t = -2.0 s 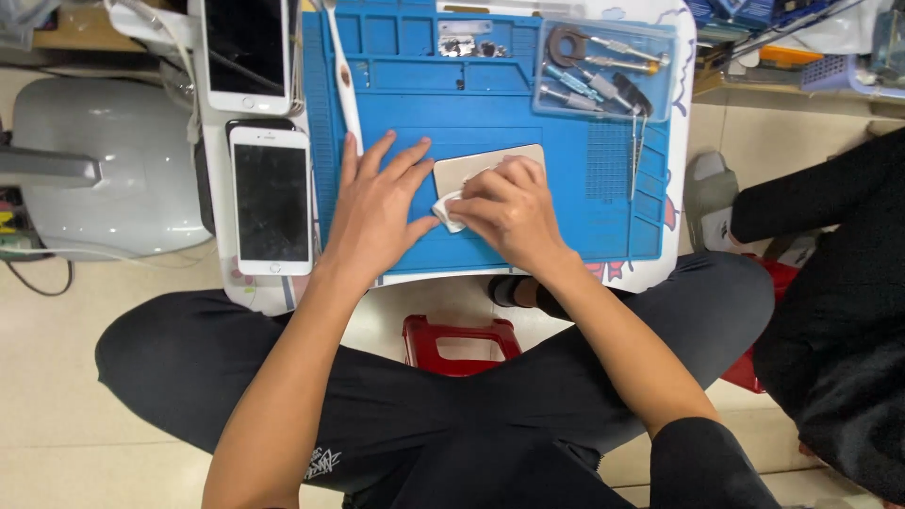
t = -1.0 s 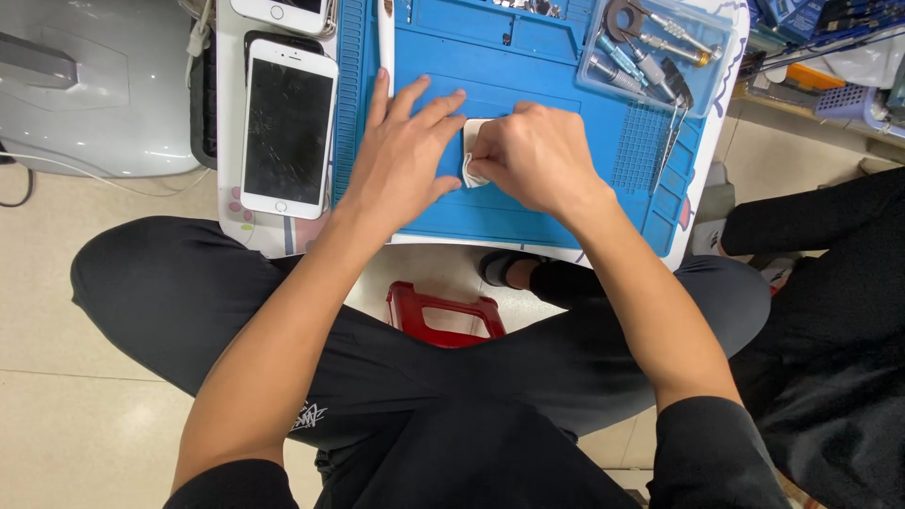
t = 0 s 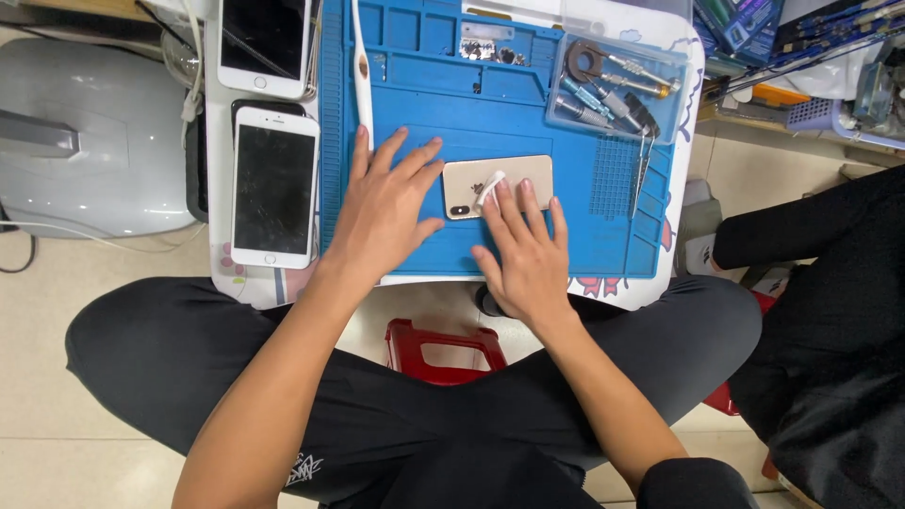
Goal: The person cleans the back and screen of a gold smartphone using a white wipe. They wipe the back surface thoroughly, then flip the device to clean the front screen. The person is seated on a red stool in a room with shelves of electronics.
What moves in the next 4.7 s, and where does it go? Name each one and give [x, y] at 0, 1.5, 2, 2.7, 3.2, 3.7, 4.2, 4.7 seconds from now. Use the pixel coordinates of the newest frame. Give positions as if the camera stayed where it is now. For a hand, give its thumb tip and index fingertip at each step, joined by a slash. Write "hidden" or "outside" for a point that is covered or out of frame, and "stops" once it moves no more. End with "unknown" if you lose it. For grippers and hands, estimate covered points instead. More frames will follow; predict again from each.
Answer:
gold smartphone: [498, 188] [498, 188] [499, 190] [518, 164] [505, 152] [491, 194] [503, 197] [503, 197]
white wipe: [489, 191] [500, 253] [395, 174] [410, 155] [419, 153] [449, 171] [478, 214] [511, 215]
left hand: [438, 226]/[441, 165] [512, 251]/[509, 253] [430, 154]/[398, 202] [436, 157]/[413, 163] [447, 165]/[422, 165] [462, 169]/[454, 191] [458, 204]/[473, 235] [486, 189]/[475, 228]
right hand: [475, 239]/[490, 194] [518, 229]/[517, 228] [533, 223]/[520, 160] [551, 174]/[549, 145] [515, 198]/[537, 140] [492, 219]/[522, 192] [544, 192]/[534, 210] [534, 205]/[533, 230]

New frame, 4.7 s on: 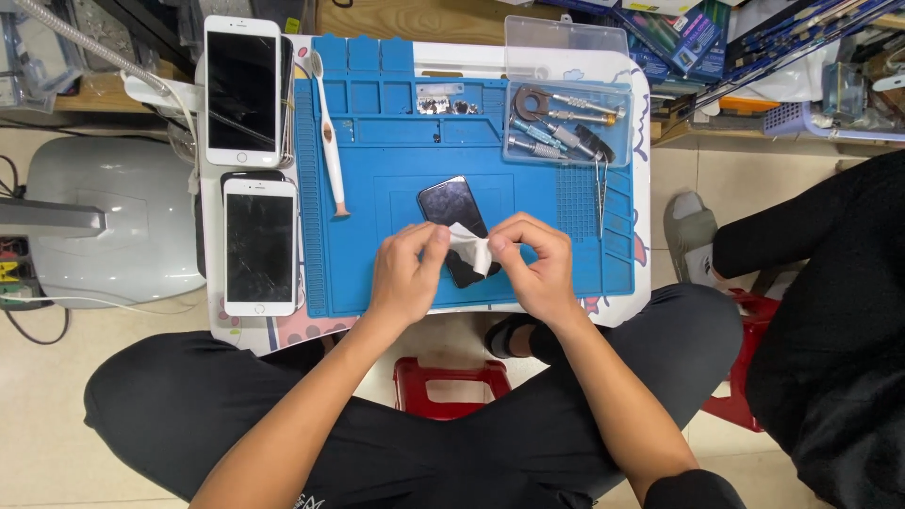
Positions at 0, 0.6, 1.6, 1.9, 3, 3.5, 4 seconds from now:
white wipe: [470, 247] [477, 268] [459, 236] [466, 216] [479, 204] [464, 201] [455, 202]
left hand: [443, 227]/[440, 263] [474, 277]/[470, 238] [439, 248]/[409, 198] [435, 241]/[439, 222] [455, 204]/[468, 193] [443, 190]/[438, 178] [456, 204]/[454, 171]
right hand: [488, 236]/[490, 259] [484, 265]/[502, 272] [478, 245]/[484, 202] [475, 237]/[468, 220] [507, 199]/[505, 196] [492, 199]/[492, 187] [476, 211]/[474, 163]

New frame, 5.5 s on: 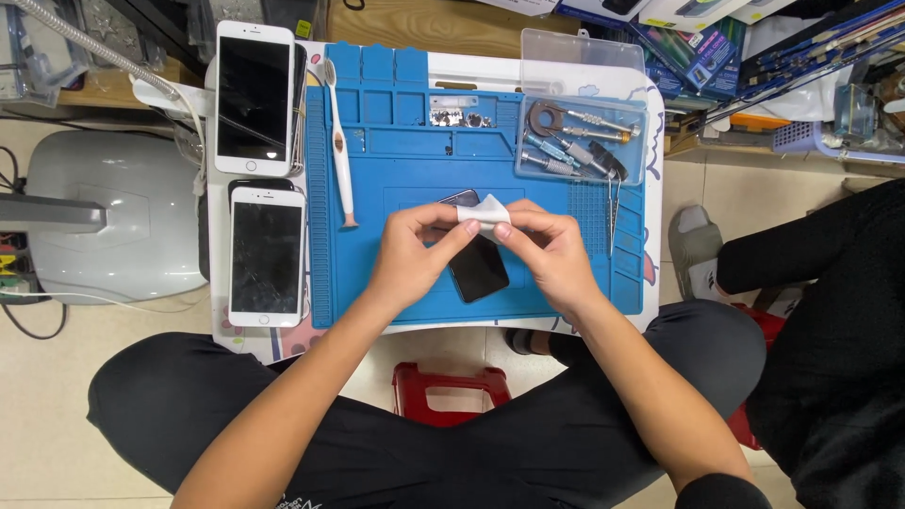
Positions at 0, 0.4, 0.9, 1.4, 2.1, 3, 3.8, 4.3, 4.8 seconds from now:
white wipe: [485, 215] [479, 227] [483, 221] [483, 217] [488, 214] [487, 233] [476, 231] [508, 221] [483, 231]
left hand: [482, 226]/[479, 217] [474, 228]/[471, 223] [481, 228]/[478, 222] [479, 231]/[476, 222] [477, 226]/[471, 209] [480, 240]/[480, 224] [468, 226]/[465, 200] [461, 219]/[457, 198] [442, 254]/[424, 215]
right hand: [492, 228]/[483, 218] [488, 239]/[492, 217] [496, 235]/[497, 221] [504, 230]/[496, 225] [496, 229]/[498, 217] [492, 230]/[483, 214] [486, 225]/[482, 214] [510, 217]/[510, 205] unknown

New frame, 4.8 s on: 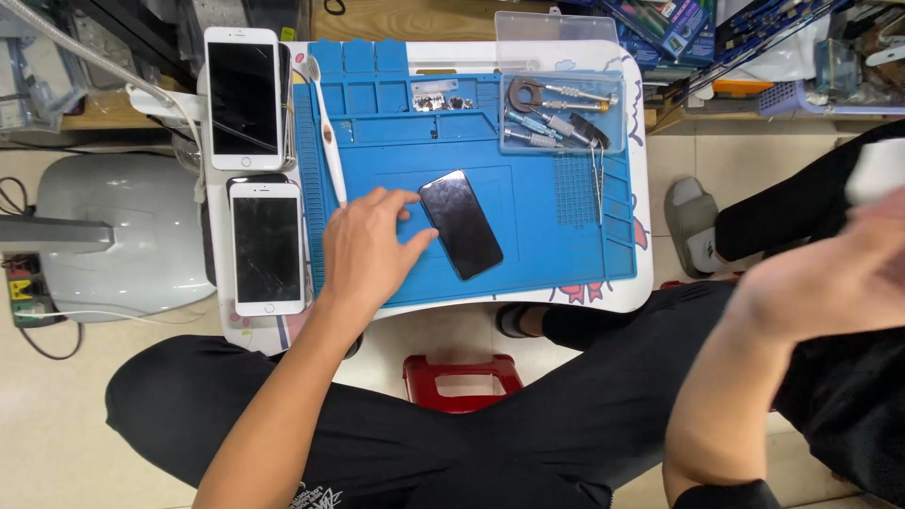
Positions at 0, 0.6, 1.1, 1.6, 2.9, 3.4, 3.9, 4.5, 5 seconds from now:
gold smartphone: [461, 225] [456, 226] [438, 224] stops
white wipe: [471, 199] [439, 212] [439, 212] [449, 200] [479, 214] [482, 216] [490, 216] [493, 216] [462, 221]
left hand: [436, 230]/[416, 194] [423, 249]/[414, 207] [434, 247]/[422, 208] [451, 226]/[444, 218] [479, 209]/[479, 203] [484, 219]/[482, 208] [489, 228]/[482, 211] [488, 224]/[485, 216] [468, 200]/[464, 193]

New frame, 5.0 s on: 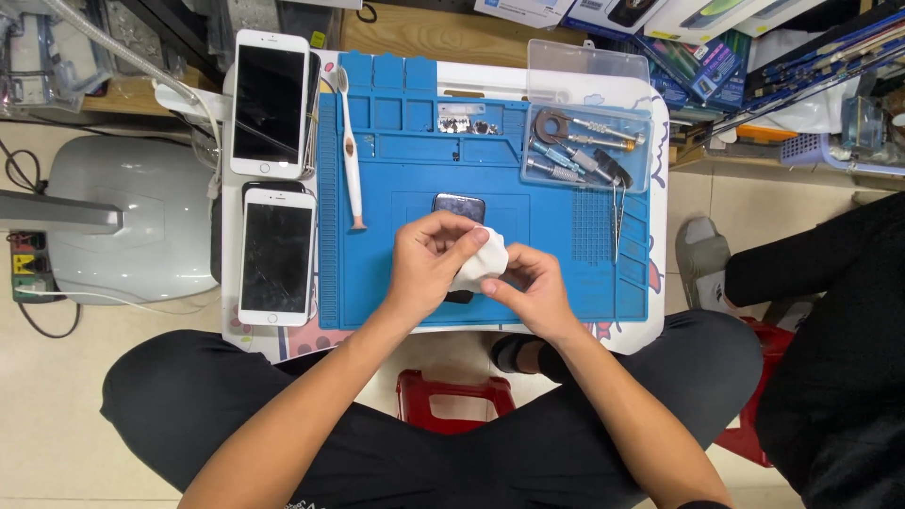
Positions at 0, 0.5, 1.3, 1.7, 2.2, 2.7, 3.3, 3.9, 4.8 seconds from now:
white wipe: [482, 259] [504, 252] [504, 239] [511, 264] [498, 260] [522, 239] [561, 226] [519, 244] [514, 230]
left hand: [488, 232]/[484, 224] [502, 259]/[491, 216] [499, 258]/[511, 245] [500, 267]/[503, 257] [494, 261]/[496, 249] [482, 308]/[412, 237] [447, 290]/[456, 246] [447, 283]/[443, 238] [446, 280]/[442, 238]
right hand: [476, 280]/[485, 274] [508, 256]/[512, 254] [512, 253]/[515, 249] [504, 271]/[512, 260] [499, 259]/[493, 256] [521, 235]/[515, 231] [563, 223]/[558, 213] [526, 261]/[510, 245] [519, 256]/[506, 238]

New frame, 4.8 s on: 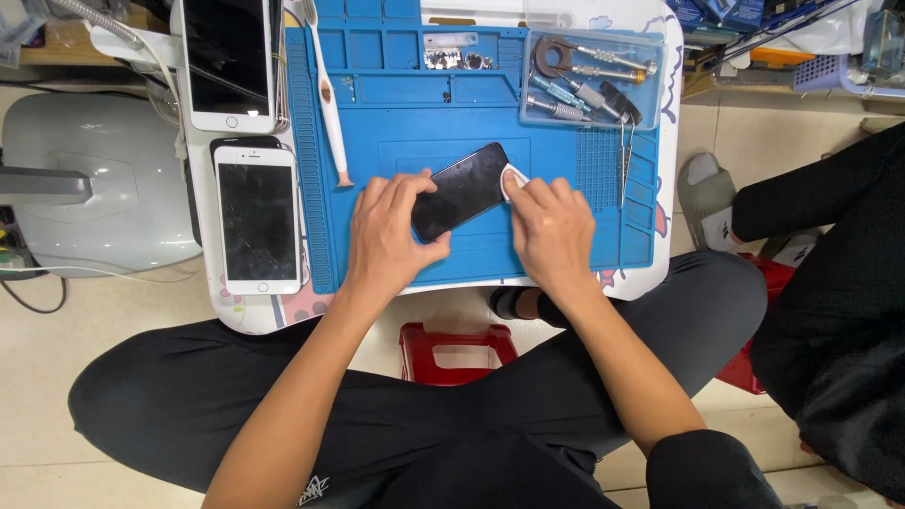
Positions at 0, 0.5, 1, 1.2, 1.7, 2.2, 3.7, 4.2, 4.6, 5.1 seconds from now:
white wipe: [512, 178] [523, 190] [521, 186] [511, 167] [519, 179] [515, 172] [506, 168] [494, 182] [496, 173] [497, 166]
right hand: [518, 206]/[503, 188] [531, 209]/[517, 189] [535, 210]/[513, 191] [533, 189]/[504, 174] [534, 193]/[506, 182] [531, 190]/[501, 177] [510, 193]/[524, 151] [460, 238]/[478, 181] [466, 226]/[482, 168] [459, 226]/[479, 170]

